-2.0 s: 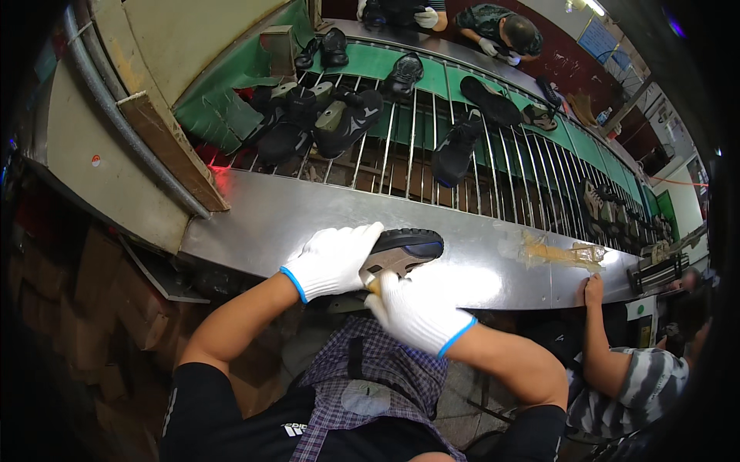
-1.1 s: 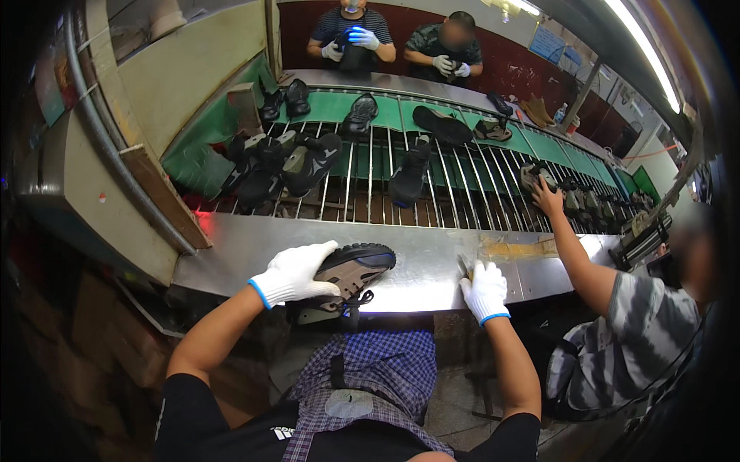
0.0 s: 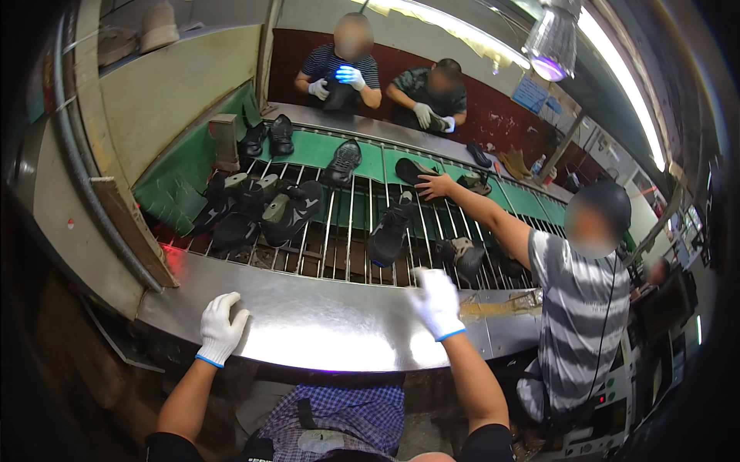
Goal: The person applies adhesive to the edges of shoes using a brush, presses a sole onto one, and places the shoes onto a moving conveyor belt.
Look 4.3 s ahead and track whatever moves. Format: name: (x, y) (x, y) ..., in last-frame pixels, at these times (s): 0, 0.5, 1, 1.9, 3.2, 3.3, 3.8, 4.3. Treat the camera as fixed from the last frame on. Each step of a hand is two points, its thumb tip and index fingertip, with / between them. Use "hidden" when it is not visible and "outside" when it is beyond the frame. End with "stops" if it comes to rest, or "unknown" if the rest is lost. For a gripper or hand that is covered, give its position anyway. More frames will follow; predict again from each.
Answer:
black rubber sole: (342, 163) (342, 163) (342, 163) (342, 163) (271, 295) (274, 298) (262, 311) (249, 308)
black rubber sole: (281, 135) (281, 135) (281, 135) (331, 140) (205, 275) (215, 279) (209, 286) (209, 286)
black sneaker upper on last: (391, 231) (391, 231) (391, 231) (391, 231) (391, 231) (391, 231) (403, 232) (400, 333)
left hand: (245, 313)/(236, 298) (254, 284)/(248, 263) (258, 157)/(263, 142) (323, 166)/(333, 158) (230, 351)/(237, 334) (241, 355)/(244, 337) (281, 389)/(265, 351) (309, 392)/(292, 351)
right hand: (410, 290)/(418, 273) (331, 264)/(336, 260) (317, 279)/(320, 272) (313, 274)/(309, 277) (339, 311)/(346, 297) (354, 295)/(367, 283) (407, 243)/(404, 244) (463, 318)/(474, 285)

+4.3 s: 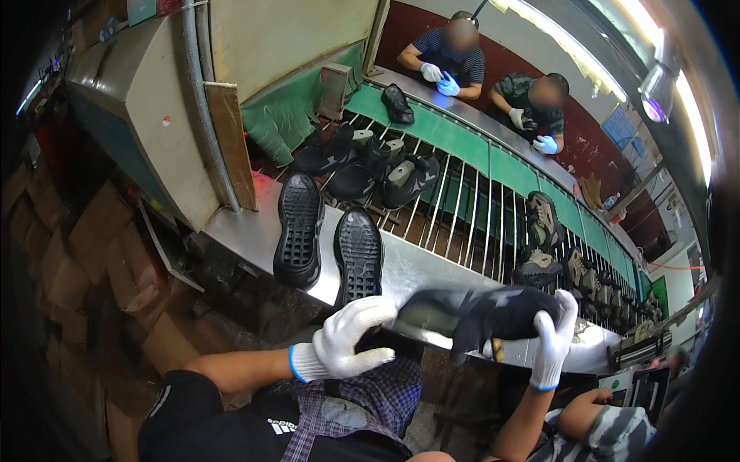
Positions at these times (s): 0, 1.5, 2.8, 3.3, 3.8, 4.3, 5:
black rubber sole: (360, 260) (397, 325) (426, 342) (430, 341) (421, 339) (447, 340) (450, 345)
black sneaker upper on last: (480, 316) (403, 391) (418, 384) (416, 387) (419, 382) stops
left hand: (394, 355)/(393, 312) (421, 287)/(437, 276) (407, 339)/(422, 334) (407, 356)/(428, 340) (396, 362)/(426, 322) (394, 368)/(419, 342) (398, 380)/(421, 349)
right hand: (534, 316)/(550, 290) (414, 377)/(385, 368) (411, 393)/(385, 369) (408, 393)/(384, 372) (426, 395)/(397, 375) (430, 396)/(404, 378) (433, 402)/(410, 385)

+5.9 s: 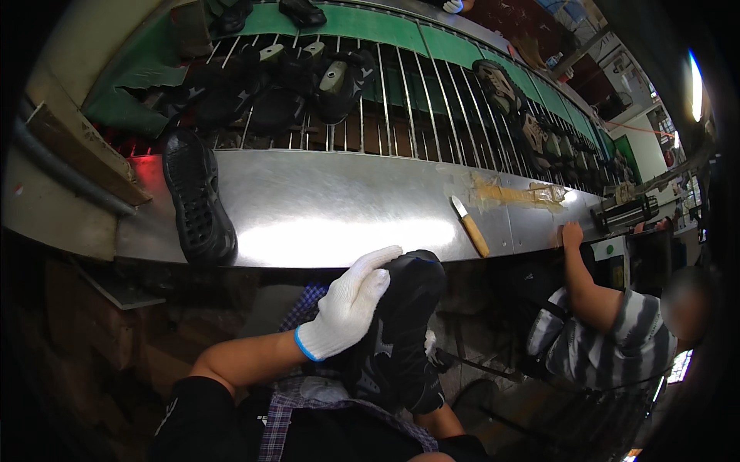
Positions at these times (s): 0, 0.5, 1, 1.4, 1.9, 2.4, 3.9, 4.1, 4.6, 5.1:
black rubber sole: (414, 258) (396, 250) (363, 279) (375, 315) (381, 330) (370, 300) (370, 276) (401, 339) (357, 302) (375, 295)
black sneaker upper on last: (401, 331) (364, 312) (330, 324) (328, 323) (329, 323) (330, 328) (335, 320) (345, 345) (323, 355) (356, 338)
left hand: (382, 274)/(391, 251) (365, 215)/(380, 220) (308, 233)/(321, 222) (308, 228)/(322, 219) (315, 230)/(329, 223) (353, 247)/(353, 245) (303, 213)/(329, 207) (323, 227)/(351, 202) (279, 245)/(315, 212) (292, 291)/(316, 264)
right hand: (409, 342)/(384, 325) (377, 316)/(377, 293) (374, 325)/(377, 288) (336, 253)/(332, 236) (336, 250)/(330, 229) (370, 318)/(377, 264) (387, 301)/(385, 277) (365, 262)/(359, 227) (336, 353)/(355, 272) (484, 343)/(424, 291)

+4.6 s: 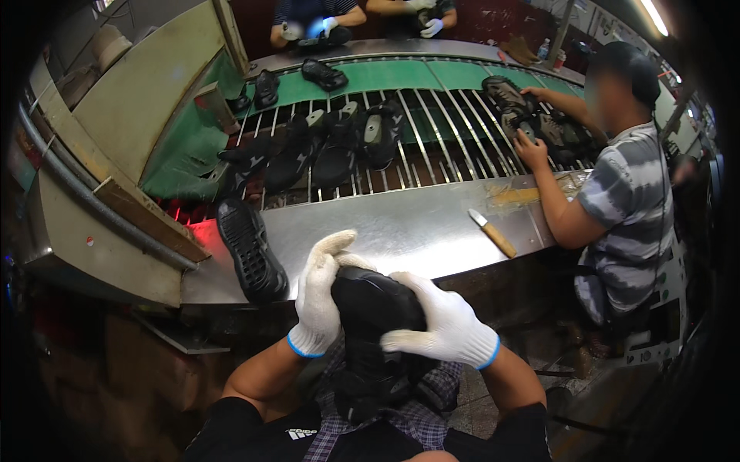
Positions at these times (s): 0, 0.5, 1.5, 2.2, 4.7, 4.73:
wooden-handled knife: (494, 234) (494, 234) (494, 234) (494, 234) (432, 241) (418, 245)
black rubber sole: (395, 295) (415, 295) (430, 358) (430, 352) (415, 222) (414, 221)
black sneaker upper on last: (372, 344) (404, 335) (394, 322) (420, 303) (402, 262) (395, 262)
left hand: (328, 255)/(353, 232) (345, 301)/(366, 284) (390, 269)/(392, 283) (435, 376)/(420, 327) (383, 284)/(361, 216) (383, 282)/(360, 215)
right hand: (383, 340)/(392, 274) (519, 317)/(457, 284) (458, 386)/(451, 369) (433, 383)/(440, 325) (428, 259)/(442, 252) (415, 260)/(430, 253)

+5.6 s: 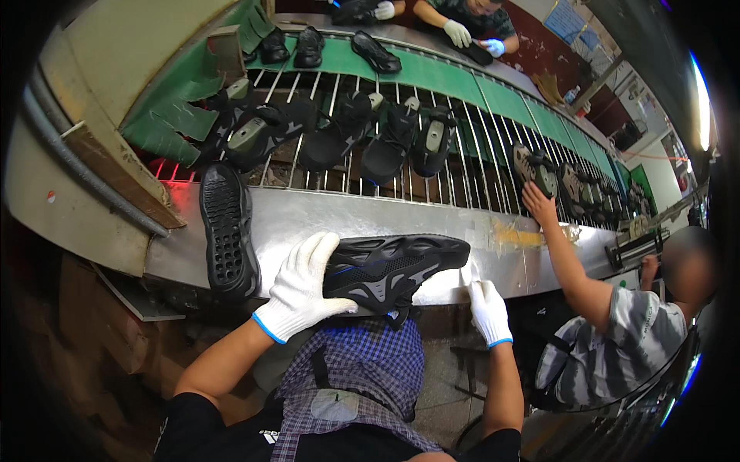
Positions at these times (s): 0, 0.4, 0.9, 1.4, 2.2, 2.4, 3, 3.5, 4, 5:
wooden-handled knife: (475, 281) (455, 241) (445, 134) (495, 224) (484, 262) (472, 232) (431, 230) (499, 255) (445, 273) (454, 254)
black rubber sole: (395, 249) (371, 227) (367, 161) (427, 195) (408, 254) (397, 237) (398, 243) (420, 237) (415, 234) (416, 225)
black sneaker upper on last: (382, 284) (368, 276) (388, 225) (450, 243) (427, 287) (428, 270) (422, 273) (434, 282) (435, 290) (427, 288)
left hand: (348, 308)/(329, 235) (336, 296)/(306, 260) (380, 206)/(349, 147) (433, 270)/(429, 205) (392, 283)/(396, 229) (385, 251)/(383, 217) (394, 251)/(396, 226) (405, 261)/(402, 225) (399, 277)/(403, 238) (395, 272)/(408, 250)
right hand: (470, 286)/(476, 284) (423, 267)/(448, 229) (416, 147)/(428, 140) (460, 227)/(469, 208) (470, 256)/(470, 252) (446, 233)/(462, 224) (410, 250)/(428, 222) (475, 262)/(476, 262) (427, 290)/(442, 281) (433, 272)/(444, 272)

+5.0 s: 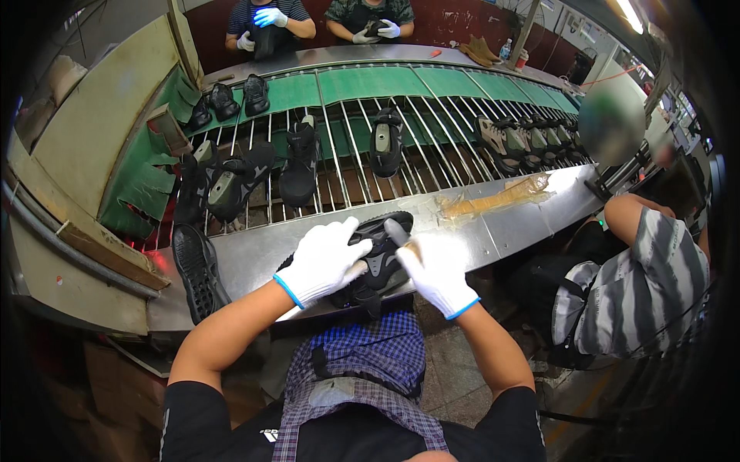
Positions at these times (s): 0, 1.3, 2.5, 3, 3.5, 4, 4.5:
wooden-handled knife: (405, 241) (457, 233) stops
black rubber sole: (377, 226) (349, 311) (452, 157) stops
black sneaker upper on last: (375, 275) (313, 327) (436, 146) stops
black sneaker upper on last: (386, 142) (386, 142) (386, 142) (402, 143) (326, 309) (340, 293) (345, 312)
left hand: (360, 271)/(366, 249) (304, 245)/(313, 244) (285, 291)/(281, 284) (297, 292)/(290, 289) (324, 264)/(313, 244) (228, 388)/(302, 383) (164, 423)/(96, 384)
right hand: (396, 263)/(409, 261) (341, 303)/(350, 279) (424, 175)/(441, 171) (424, 150)/(438, 136) (395, 349)/(403, 297) (406, 317)/(381, 321) (410, 317)/(385, 321)

